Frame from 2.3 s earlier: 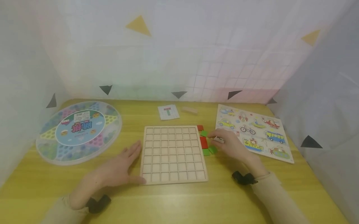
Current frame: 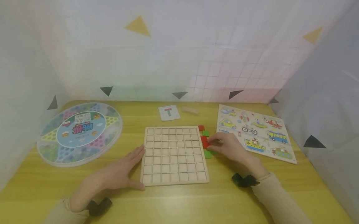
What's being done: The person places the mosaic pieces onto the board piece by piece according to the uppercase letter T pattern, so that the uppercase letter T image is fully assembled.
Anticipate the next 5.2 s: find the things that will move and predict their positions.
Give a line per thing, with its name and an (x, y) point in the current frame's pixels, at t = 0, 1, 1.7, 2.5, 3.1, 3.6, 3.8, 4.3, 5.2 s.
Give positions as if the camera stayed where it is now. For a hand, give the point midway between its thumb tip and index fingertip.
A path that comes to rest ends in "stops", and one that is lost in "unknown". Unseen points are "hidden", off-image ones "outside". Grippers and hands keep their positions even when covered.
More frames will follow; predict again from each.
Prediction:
red square mosaic tile: (206, 145) (184, 136) (171, 134) (164, 136) stops
right hand: (211, 146) (189, 136) (176, 134) (169, 135) stops

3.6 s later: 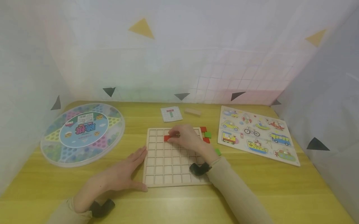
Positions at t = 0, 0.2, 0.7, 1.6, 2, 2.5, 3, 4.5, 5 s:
right hand: (171, 138) (171, 138) (172, 138) (172, 138) (171, 138) (185, 129) (206, 132) (212, 140) (211, 141)

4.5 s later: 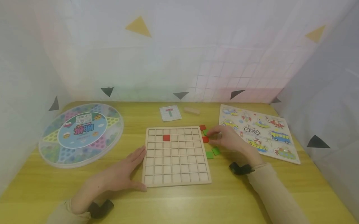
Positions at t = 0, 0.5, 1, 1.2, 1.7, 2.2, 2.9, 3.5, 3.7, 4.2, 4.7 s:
red square mosaic tile: (205, 140) (205, 140) (206, 140) (206, 140) (206, 140) (206, 139) (205, 137) (201, 137) (198, 135) (185, 135) (176, 135)
right hand: (211, 139) (211, 140) (211, 140) (211, 140) (211, 140) (212, 139) (211, 137) (207, 137) (203, 136) (191, 135) (181, 135)

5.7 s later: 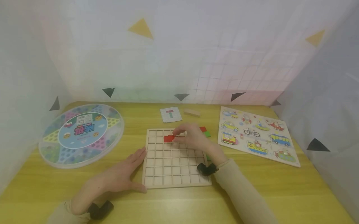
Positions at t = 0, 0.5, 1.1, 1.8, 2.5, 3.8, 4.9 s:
right hand: (177, 138) (179, 138) (180, 139) (180, 139) (179, 139) (179, 139) (201, 122)

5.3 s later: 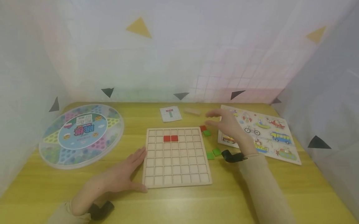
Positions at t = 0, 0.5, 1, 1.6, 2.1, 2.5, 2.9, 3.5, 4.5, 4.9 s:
red square mosaic tile: (203, 128) (203, 128) (203, 128) (203, 128) (203, 128) (203, 127) (203, 127) (203, 126) (192, 128) (187, 133)
right hand: (209, 119) (207, 124) (206, 128) (206, 127) (206, 127) (206, 127) (207, 126) (207, 125) (195, 129) (190, 133)

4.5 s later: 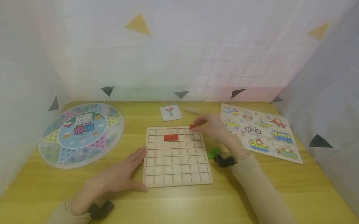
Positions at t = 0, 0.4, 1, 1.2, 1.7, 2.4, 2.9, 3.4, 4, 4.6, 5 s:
red square mosaic tile: (192, 127) (187, 132) (184, 134) (182, 135) stops
right hand: (196, 127) (191, 132) (187, 135) (186, 135) (185, 136) (186, 137) (186, 136) (186, 136) (186, 136) (201, 126) (215, 127)

